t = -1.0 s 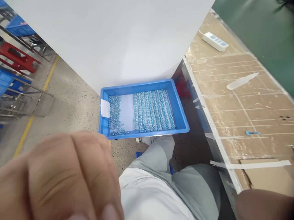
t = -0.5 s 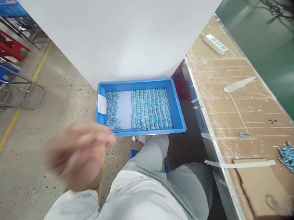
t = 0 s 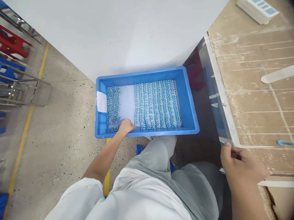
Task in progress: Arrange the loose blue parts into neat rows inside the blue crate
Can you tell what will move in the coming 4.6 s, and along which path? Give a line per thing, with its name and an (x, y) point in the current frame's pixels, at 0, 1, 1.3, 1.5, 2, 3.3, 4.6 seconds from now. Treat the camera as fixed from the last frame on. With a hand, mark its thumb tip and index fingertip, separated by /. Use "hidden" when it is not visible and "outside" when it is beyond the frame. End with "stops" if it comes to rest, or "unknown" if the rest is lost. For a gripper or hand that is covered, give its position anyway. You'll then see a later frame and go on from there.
small blue parts bunch: hidden hidden hidden hidden (124, 128) (131, 129) (135, 129)
left hand: (134, 128)/(132, 127) (136, 129)/(134, 128) (136, 128)/(134, 128) (136, 128)/(134, 128) (122, 123)/(122, 121) (130, 130)/(130, 128) (136, 131)/(134, 129)

